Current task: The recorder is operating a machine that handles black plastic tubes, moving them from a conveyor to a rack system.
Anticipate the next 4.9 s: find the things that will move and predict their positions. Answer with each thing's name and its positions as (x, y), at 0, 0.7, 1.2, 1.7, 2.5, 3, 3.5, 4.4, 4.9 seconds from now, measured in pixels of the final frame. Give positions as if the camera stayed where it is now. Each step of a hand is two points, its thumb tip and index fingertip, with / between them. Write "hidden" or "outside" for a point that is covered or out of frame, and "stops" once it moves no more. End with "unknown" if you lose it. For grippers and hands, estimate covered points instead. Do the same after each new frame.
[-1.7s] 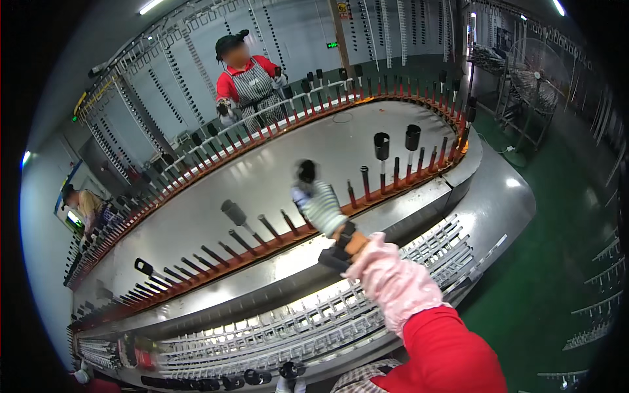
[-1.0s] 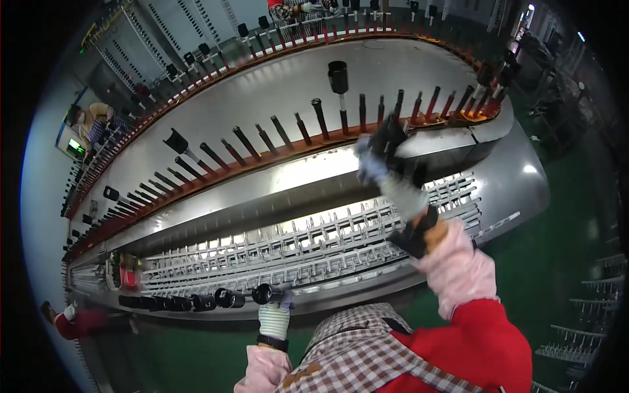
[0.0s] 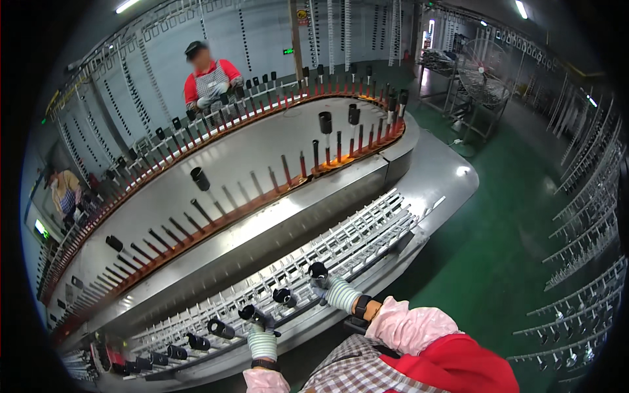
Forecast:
black plastic tube: (353, 116) (318, 121) (350, 128) (391, 241) (376, 235) (386, 223) stops
black plastic tube: hidden (365, 117) (334, 125) (365, 246) (349, 250) stops
black plastic tube: hidden hidden hidden hidden hidden (387, 98) (381, 101) (431, 164) (421, 234)
black plastic tube: hidden hidden hidden hidden hidden hidden (395, 94) (413, 153) (397, 224)
long metal peg rack: (270, 314) (270, 341) (272, 360) (279, 340) (278, 322) (298, 326) (307, 345) (281, 361) (278, 336)
left hand: (267, 319)/(267, 320) (260, 352)/(259, 351) (254, 360)/(249, 360) (255, 351)/(254, 350) (250, 335)/(249, 333) (253, 343)/(251, 346) (245, 354)/(246, 355) (236, 354)/(234, 356) (241, 347)/(237, 347)
right hand: (316, 292)/(315, 289) (300, 154)/(303, 152) (331, 145)/(331, 145) (357, 254)/(348, 258) (365, 268)/(360, 264) (388, 162)/(386, 154) (370, 112)/(370, 114) (408, 169)/(397, 171) (400, 235)/(394, 232)

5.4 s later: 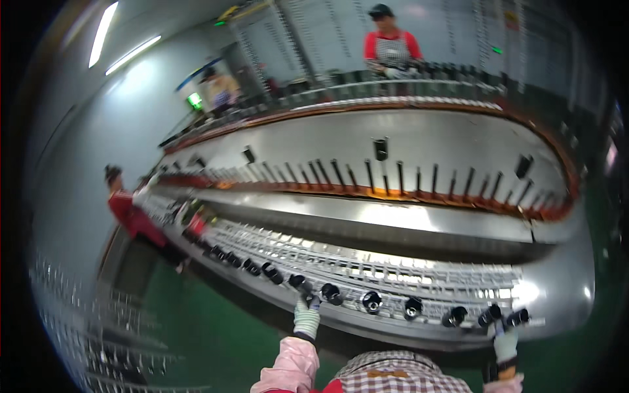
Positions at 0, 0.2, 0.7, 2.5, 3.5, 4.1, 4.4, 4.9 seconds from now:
black plastic tube: (332, 294) (315, 293) hidden hidden hidden hidden hidden hidden
black plastic tube: (454, 316) (457, 313) (520, 299) hidden hidden hidden hidden hidden
black plastic tube: (517, 318) (529, 311) (561, 294) hidden hidden hidden hidden hidden
black plastic tube: (489, 315) (497, 310) (540, 290) hidden hidden hidden hidden hidden
long metal peg rack: (332, 301) (322, 301) (510, 313) hidden hidden hidden hidden hidden
long metal peg rack: hidden hidden hidden hidden hidden (255, 293) (255, 293) (241, 275)
left hand: (308, 301)/(299, 294) (281, 307)/(276, 303) (457, 272)/(459, 262) unknown
right hand: (496, 321)/(495, 321) (508, 316)/(507, 317) (548, 301)/(545, 299) unknown

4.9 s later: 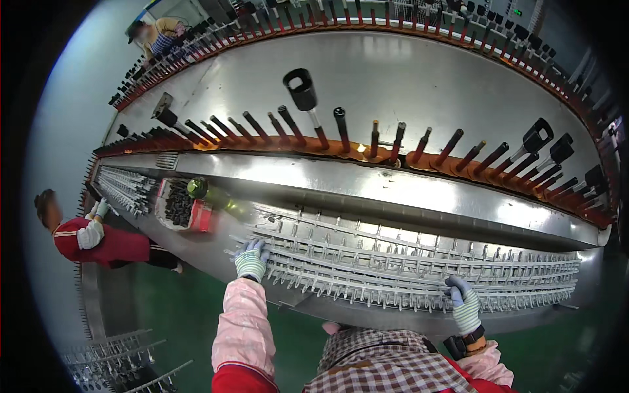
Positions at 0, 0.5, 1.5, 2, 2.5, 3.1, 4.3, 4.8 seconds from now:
long metal peg rack: (364, 285) (368, 272) (515, 270) (476, 275) (465, 288) stops
black plastic tube: (561, 149) (561, 149) (561, 149) (561, 149) (384, 60) (301, 52) (377, 255) hidden
black plastic tube: (595, 177) (595, 177) (595, 177) (595, 177) (483, 86) (496, 263) (413, 259) hidden
left hand: (267, 252)/(263, 243) (260, 228)/(258, 228) (347, 241)/(342, 234) (348, 213)/(351, 211) (407, 96)/(401, 93) (379, 82)/(372, 85) (363, 258)/(367, 245) (490, 133)/(482, 122)
right hand: (454, 289)/(452, 280) (451, 298)/(451, 288) (541, 261)/(536, 256) (558, 268)/(562, 264) (482, 113)/(486, 109) (480, 256)/(481, 234) (427, 279)/(422, 266) (532, 176)/(538, 163)

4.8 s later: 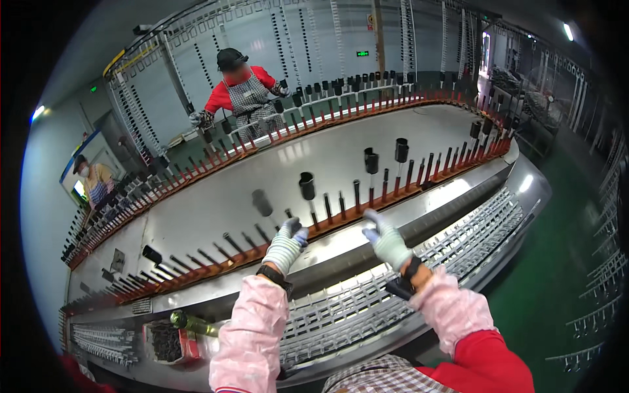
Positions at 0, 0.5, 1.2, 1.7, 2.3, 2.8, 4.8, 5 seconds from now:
long metal peg rack: (413, 316) (413, 316) (413, 316) (402, 319) (497, 265) (497, 265) (396, 349) (398, 333)
black plastic tube: (307, 186) (280, 196) (323, 367) (314, 346) hidden hidden (357, 364) (357, 364)
black plastic tube: (371, 161) (369, 179) (370, 371) (341, 339) hidden hidden (364, 352) (364, 352)
black plastic tube: hidden hidden (481, 168) (481, 168) (481, 168) (456, 139) (368, 357) (361, 343)
black plastic tube: hidden hidden (495, 136) (495, 136) (495, 136) (442, 145) (351, 58) (453, 249)
left hand: (306, 230)/(300, 222) (266, 210)/(268, 211) (325, 361)/(320, 355) (330, 354)/(312, 344) (402, 199)/(393, 192) (387, 194)/(382, 191) (377, 354)/(365, 353) (372, 344)/(364, 346)
right hand: (365, 234)/(367, 216) (340, 203)/(337, 194) (350, 366)/(339, 356) (339, 344)/(337, 338) (409, 279)/(397, 268) (424, 181)/(424, 169) (362, 137)/(345, 141) (389, 279)/(383, 270)

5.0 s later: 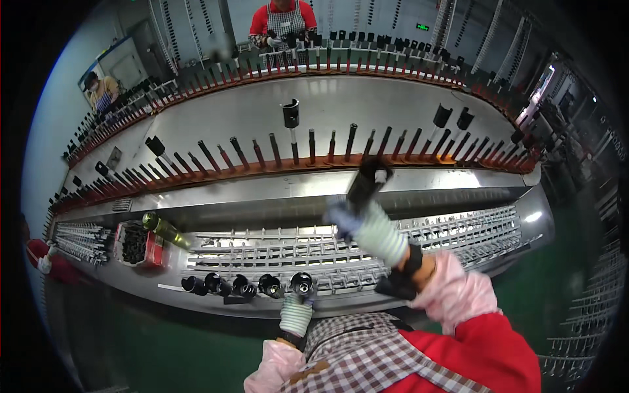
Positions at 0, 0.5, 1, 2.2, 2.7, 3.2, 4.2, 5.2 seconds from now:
long metal peg rack: (344, 291) (362, 276) (350, 291) stops
black plastic tube: (302, 285) (303, 265) (385, 301) stops
black plastic tube: (369, 182) (354, 278) (420, 292) stops
black plastic tube: (465, 119) (465, 119) (465, 119) (298, 291) (279, 277) (414, 280) stops
black plastic tube: hidden (534, 118) (534, 118) (405, 192) (316, 281) (327, 265) hidden hidden
black plastic tube: hidden hidden hidden (506, 110) (506, 110) (506, 110) (428, 86) (425, 309)
black plastic tube: hidden hidden hidden hidden hidden (561, 125) (519, 110) (563, 193)
black plastic tube: hidden hidden hidden hidden hidden hidden (533, 132) (515, 176)
left hand: (316, 292)/(309, 291) (308, 280)/(304, 273) (338, 207)/(337, 204) (310, 294)/(308, 282) (296, 278)/(293, 278) (330, 316)/(332, 298) (401, 110)/(391, 111) (410, 299)/(396, 294)
right hand: (335, 221)/(334, 210) (325, 277)/(321, 268) (323, 279)/(315, 278) (365, 208)/(357, 198) (318, 291)/(308, 277) (321, 276)/(316, 262) (481, 137)/(485, 131) (499, 186)/(493, 178)

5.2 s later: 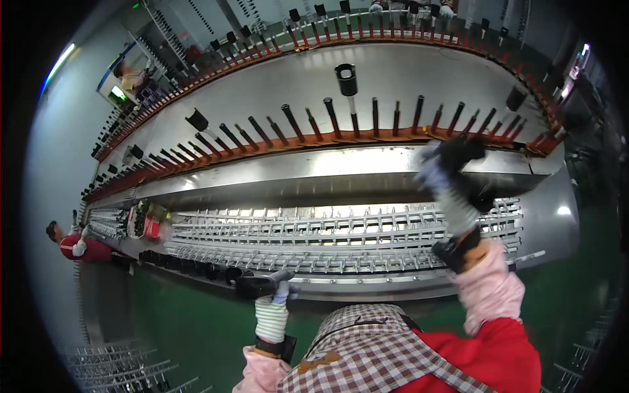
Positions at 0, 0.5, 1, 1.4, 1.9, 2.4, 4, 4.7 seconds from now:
long metal peg rack: (319, 280) (319, 280) (329, 251) (346, 246) (341, 256) (360, 262) (329, 252) (376, 264)
black plastic tube: (255, 287) (283, 250) (294, 230) (288, 228) (284, 240) (284, 240) (284, 240) hidden
black plastic tube: (477, 195) (292, 310) (345, 246) (336, 261) hidden hidden hidden hidden
black plastic tube: (460, 152) (310, 257) (315, 241) (315, 241) (315, 241) (315, 241) (315, 241) hidden
black plastic tube: hidden hidden (541, 81) (541, 81) (490, 61) (557, 107) (395, 223) (377, 233)
left hand: (287, 277)/(288, 270) (304, 252)/(304, 250) (317, 238)/(315, 235) (311, 237)/(309, 233) (288, 256)/(287, 251) (283, 265)/(281, 268) (307, 232)/(307, 231) (341, 258)/(322, 243)
right hand: (442, 165)/(437, 153) (325, 261)/(323, 254) (354, 233)/(354, 228) (366, 232)/(360, 221) (454, 97)/(462, 90) (537, 108)/(535, 107) (395, 233)/(394, 229) (452, 175)/(448, 163)

